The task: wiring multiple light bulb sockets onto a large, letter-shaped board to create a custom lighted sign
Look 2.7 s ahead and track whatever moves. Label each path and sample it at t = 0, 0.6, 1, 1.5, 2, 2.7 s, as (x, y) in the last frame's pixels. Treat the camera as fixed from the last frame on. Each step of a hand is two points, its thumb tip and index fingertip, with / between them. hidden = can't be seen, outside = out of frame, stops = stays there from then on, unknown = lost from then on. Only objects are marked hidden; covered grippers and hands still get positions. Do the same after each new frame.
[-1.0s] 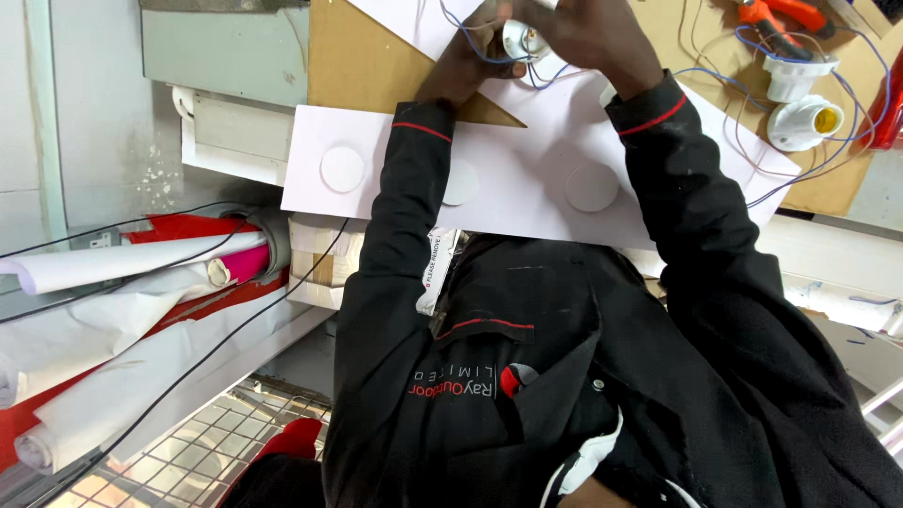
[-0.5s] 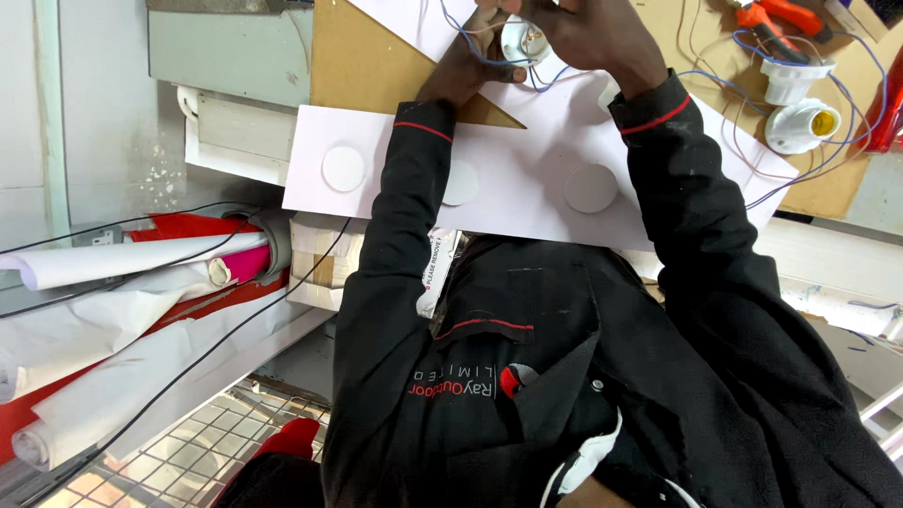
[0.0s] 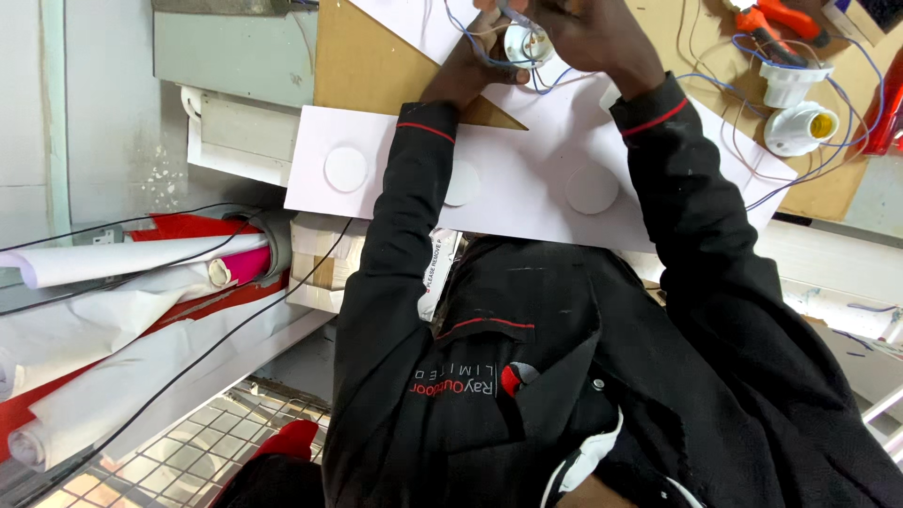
white bulb socket with wires: (528, 44) (524, 34) (512, 27) (525, 16) (539, 3) (542, 13)
left hand: (530, 79)/(539, 38) (529, 78)/outside (527, 63)/(500, 10) (521, 58)/(530, 19) (555, 12)/outside outside
right hand: (528, 2)/(549, 21) (529, 4)/(540, 11) (537, 22)/(558, 31) outside/(575, 5) outside/(561, 7) (563, 21)/outside

